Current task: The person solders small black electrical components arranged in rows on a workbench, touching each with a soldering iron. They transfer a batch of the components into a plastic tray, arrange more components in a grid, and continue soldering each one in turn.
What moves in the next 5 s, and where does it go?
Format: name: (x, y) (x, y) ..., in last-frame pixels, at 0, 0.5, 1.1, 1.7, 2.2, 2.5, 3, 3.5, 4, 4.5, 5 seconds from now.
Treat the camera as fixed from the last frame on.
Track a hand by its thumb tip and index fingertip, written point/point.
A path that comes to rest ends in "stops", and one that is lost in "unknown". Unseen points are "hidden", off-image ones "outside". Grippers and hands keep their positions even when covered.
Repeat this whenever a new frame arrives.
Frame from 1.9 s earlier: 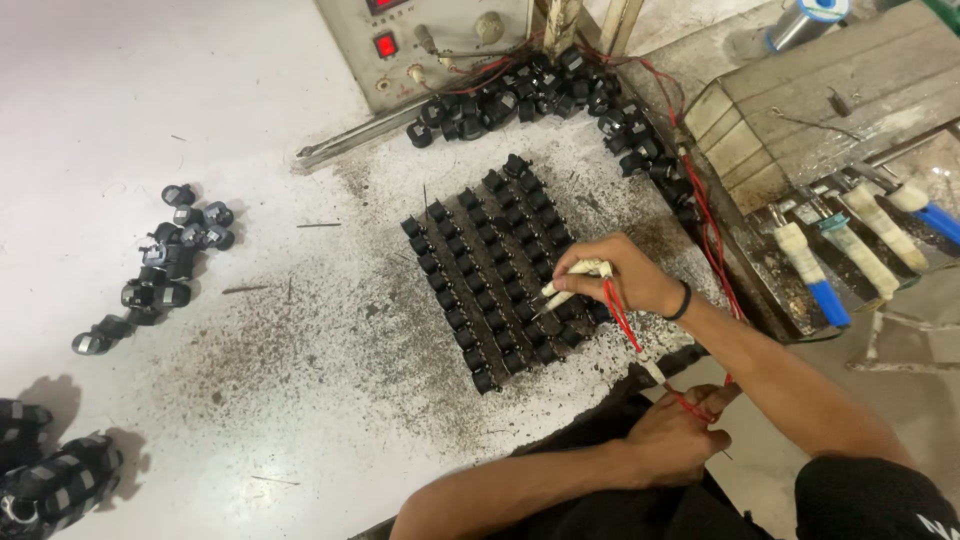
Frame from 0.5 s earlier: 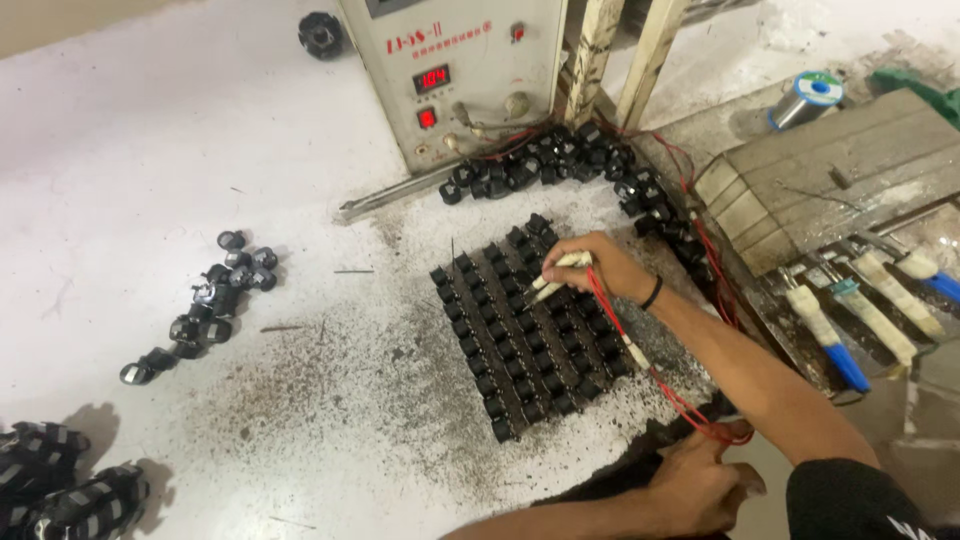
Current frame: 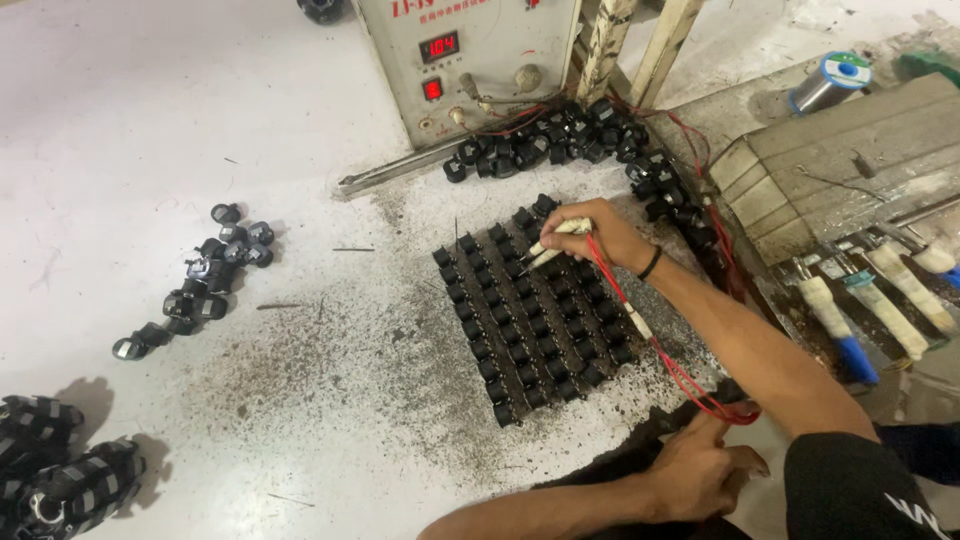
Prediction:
white two-pronged probe with red leads: (559, 235) (556, 219) (553, 196) (517, 205) (524, 223) (535, 231) (543, 242) (543, 260) (560, 283) (573, 300) (588, 325)
left hand: (731, 495)/(761, 478) (739, 475)/(761, 469) (757, 462)/(762, 455) (754, 451)/(757, 450) (748, 470)/(754, 462) (752, 481)/(771, 471) (746, 499)/(777, 475) (746, 490)/(769, 474) (769, 504)/(785, 490) (765, 482)/(781, 451) (765, 484)/(775, 454)
right hand: (544, 242)/(545, 242) (538, 224)/(537, 223) (537, 201)/(537, 201) (500, 208)/(502, 208) (511, 226)/(512, 225) (523, 237)/(522, 231) (530, 249)/(531, 245) (527, 266)/(527, 258) (544, 290)/(544, 281) (553, 308)/(552, 299) (576, 332)/(574, 322)

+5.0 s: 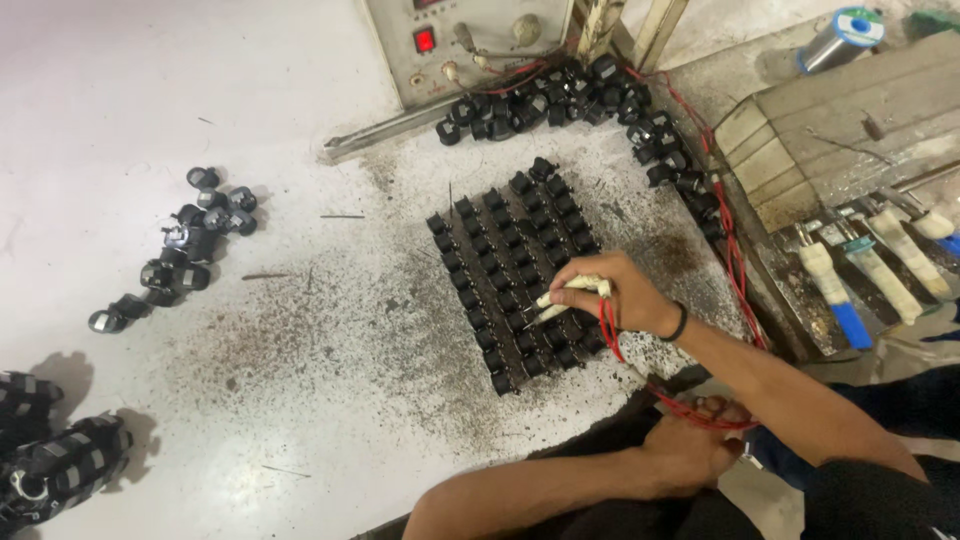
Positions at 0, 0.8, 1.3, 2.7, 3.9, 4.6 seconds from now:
white two-pronged probe with red leads: (571, 293) (579, 321) (590, 347) (539, 337) (515, 292) (503, 268)
left hand: (734, 444)/(743, 416) (733, 446)/(742, 408) (719, 457)/(728, 432) (723, 445)/(723, 434) (716, 453)/(729, 442) (717, 451)/(731, 434)
right hand: (559, 299)/(557, 290) (555, 327)/(555, 317) (571, 356)/(570, 344) (521, 345)/(521, 337) (504, 298)/(503, 286) (490, 278)/(492, 270)

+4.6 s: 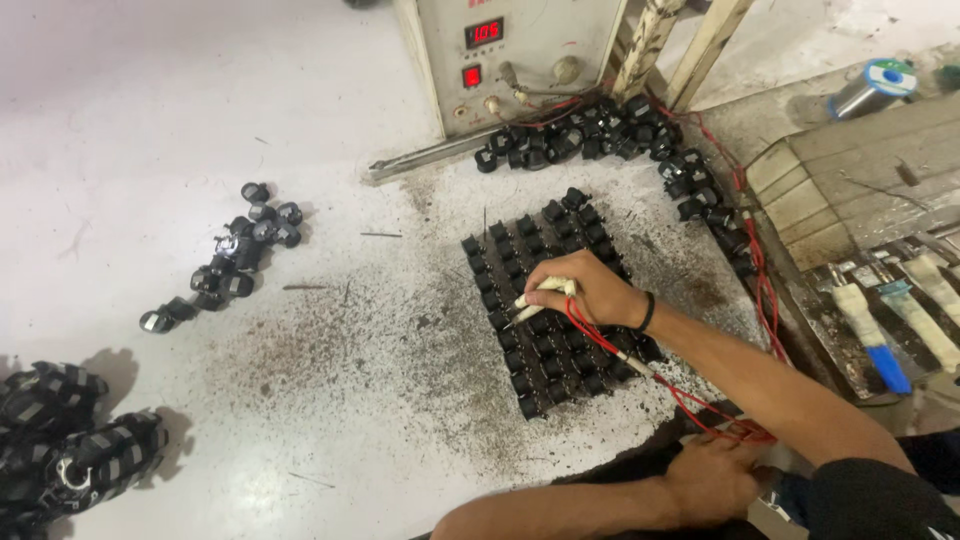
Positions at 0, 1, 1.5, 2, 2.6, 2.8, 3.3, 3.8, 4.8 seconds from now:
white two-pronged probe with red leads: (545, 294) (529, 249) (529, 236) (519, 230) (509, 213) (509, 212) (673, 154) (914, 67) hidden
thin solder wire: hidden hidden hidden hidden hidden hidden hidden (590, 396) (353, 393)
left hand: (753, 494)/(768, 477) (760, 505)/(752, 491) (758, 507)/(748, 490) (750, 505)/(755, 487) (783, 504)/(804, 454) (760, 510)/(765, 487) (773, 494)/(783, 492) (594, 399)/(567, 345) (346, 507)/(351, 490)
right hand: (527, 303)/(528, 295) (521, 258)/(521, 249) (520, 249)/(518, 240) (509, 240)/(510, 231) (502, 223)/(502, 218) (499, 222)/(499, 217) (899, 171)/(902, 169) (625, 402)/(608, 384) outside

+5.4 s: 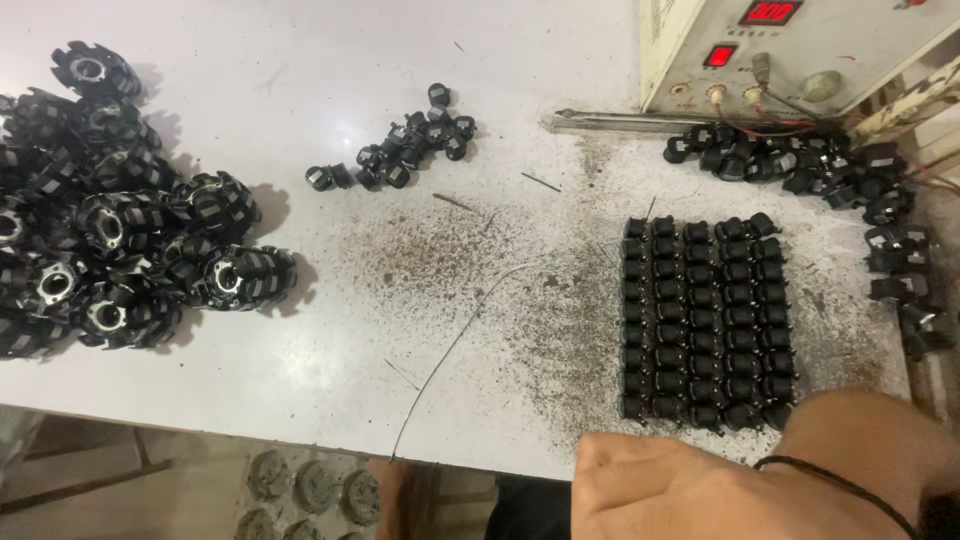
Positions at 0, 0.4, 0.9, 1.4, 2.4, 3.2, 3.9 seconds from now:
clear plastic tray with round cups: (307, 503) (340, 514) (358, 514) hidden (416, 347) (427, 330) (422, 340)
bunch of small black components: (633, 247) (633, 247) (615, 251) (606, 233) (582, 218) (571, 221) (567, 212)
left hand: (420, 423)/(406, 409) (406, 411)/(387, 389) (347, 450)/(323, 439) (612, 470)/(622, 434) (537, 318)/(515, 280) (303, 445)/(293, 442) outside
right hand: outside (612, 236)/(579, 231) (623, 267)/(596, 258) (615, 243)/(589, 232) (650, 289)/(597, 295) (574, 241)/(559, 224) (569, 231)/(554, 211)

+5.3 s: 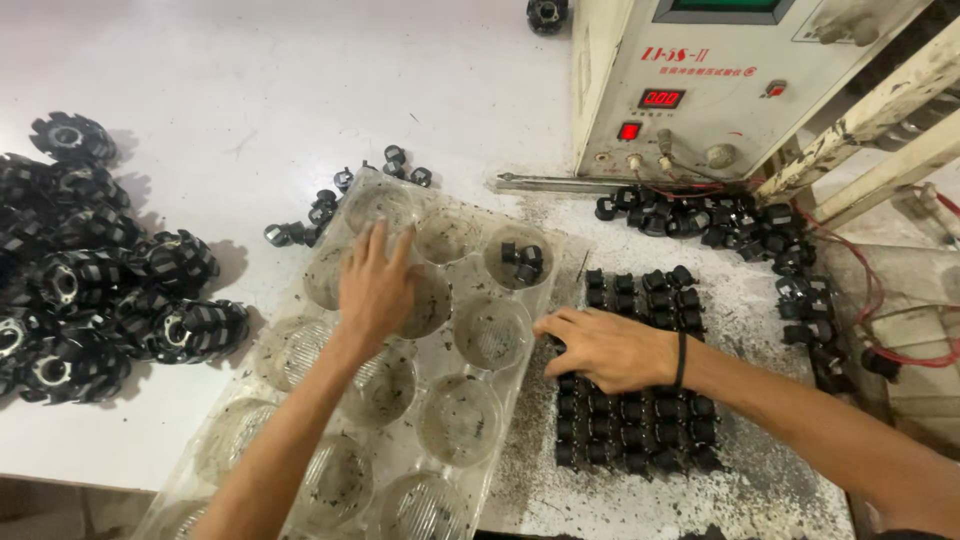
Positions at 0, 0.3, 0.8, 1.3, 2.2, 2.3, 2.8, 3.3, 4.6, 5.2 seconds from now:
bunch of small black components: (558, 348) (557, 362) (482, 334) stops
bunch of small black components: (567, 429) (570, 424) (540, 440) (440, 411) stops
bunch of small black components: hidden hidden hidden hidden (594, 343) (601, 364) (393, 304) (433, 261) stops
bunch of small black components: (597, 432) (597, 432) (597, 432) (597, 432) (608, 426) (615, 425) (599, 411) (374, 367) (405, 332) (405, 332)
bunch of small black components: hidden hidden hidden (624, 296) (624, 296) (624, 296) (624, 296) (625, 310) (387, 177) (387, 177)
bunch of small black components: hidden hidden hidden hidden hidden hidden hidden (631, 368) (478, 296) (345, 258)
bunch of small black components: hidden hidden hidden hidden hidden hidden (634, 438) (634, 438) (655, 419) (313, 342)
left hand: (420, 267)/(411, 223) (571, 477)/(580, 419) (554, 480)/(548, 404) (533, 448)/(522, 394) (605, 480)/(612, 412) (607, 470)/(610, 414) (586, 447)/(603, 386) (410, 381)/(381, 346) (650, 458)/(660, 405) (353, 344)/(319, 324)
right hand: (583, 365)/(554, 376) (571, 366)/(546, 360) (538, 312)/(515, 304) (522, 326)/(494, 305) (561, 285)/(529, 308) (617, 372)/(584, 378) (426, 313)/(384, 311) (638, 317)/(606, 313) (499, 291)/(475, 299) (677, 311)/(637, 324)

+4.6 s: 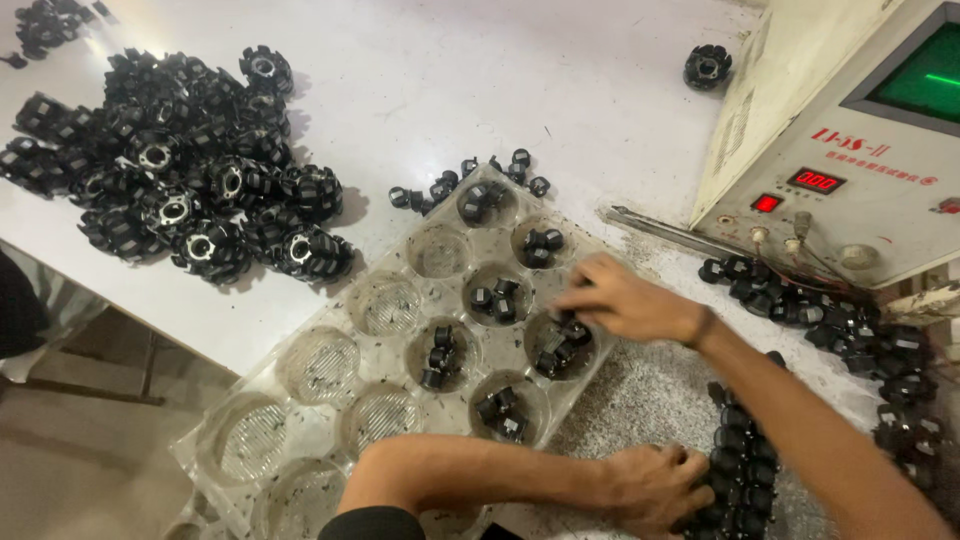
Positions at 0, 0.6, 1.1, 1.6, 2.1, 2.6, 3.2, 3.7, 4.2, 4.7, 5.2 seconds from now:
clear plastic tray with round cups: (441, 354) (441, 354) (441, 354) (441, 354) (441, 354) (441, 354) (441, 354) (441, 354) (441, 354) (441, 354) (483, 325)
bunch of small black components: (624, 279) (624, 279) (624, 279) (624, 279) (624, 279) (624, 279) (624, 279) (624, 279) (624, 279) (624, 279) (632, 260)
bunch of small black components: (562, 348) (562, 348) (562, 348) (562, 348) (562, 348) (562, 348) (562, 348) (562, 348) (562, 348) (562, 348) (600, 314)
bunch of small black components: (501, 414) (501, 414) (501, 414) (501, 414) (501, 414) (501, 414) (501, 414) (501, 414) (501, 414) (501, 414) (550, 372)
bunch of small black components: (540, 246) (540, 246) (540, 246) (540, 246) (540, 246) (540, 246) (540, 246) (540, 246) (540, 246) (540, 246) (566, 222)
bunch of small black components: (495, 299) (495, 299) (495, 299) (495, 299) (495, 299) (495, 299) (495, 299) (495, 299) (495, 299) (495, 299) (530, 270)
bunch of small black components: (439, 357) (439, 357) (439, 357) (439, 357) (439, 357) (439, 357) (439, 357) (439, 357) (439, 357) (439, 357) (486, 324)
bunch of small black components: (482, 201) (482, 201) (482, 201) (482, 201) (482, 201) (482, 201) (482, 201) (482, 201) (482, 201) (482, 201) (508, 182)
bunch of small black components: (567, 315) (463, 238) (463, 238) (463, 238) (463, 238) (463, 238) (463, 238) (463, 238) (463, 238) (463, 238) (471, 231)
bunch of small black components: (696, 503) (402, 304) (447, 279) (428, 287) stops
bunch of small black components: hidden (737, 397) (687, 359) (500, 444) stops
bunch of small black components: (732, 438) (732, 438) (732, 438) (724, 456) (492, 418) (433, 384) stops
bunch of small black components: (712, 517) (712, 517) (712, 517) (712, 517) (708, 537) (373, 342) stops
bunch of small black components: (777, 393) (777, 393) (777, 393) (777, 393) (777, 393) (775, 404) (361, 465) (360, 462) (360, 462) (360, 462) (375, 463)
bunch of small black components: (757, 458) (757, 458) (757, 458) (757, 458) (757, 458) (757, 458) (757, 458) (754, 474) (707, 448) (299, 401) (317, 418)
bunch of small black components: (748, 538) (748, 538) (748, 538) (748, 538) (748, 538) hidden hidden (793, 446) (804, 435) (446, 516) (451, 514)
left hand: outside/(705, 491) (432, 319)/(408, 290) (483, 293)/(450, 273) (522, 312)/(494, 273) outside/(759, 504) (413, 351)/(386, 325) (325, 382)/(309, 361) (744, 533)/(774, 493) (708, 488)/(692, 457) (356, 391)/(331, 368) (367, 438)/(370, 434)
right hand: (580, 318)/(554, 317) (757, 403)/(707, 400) (682, 377)/(656, 357) (731, 468)/(677, 461) (512, 418)/(474, 413) (786, 423)/(734, 402) (424, 483)/(365, 492) (786, 472)/(744, 442) (789, 446)/(776, 404) outside (636, 290)/(648, 293)

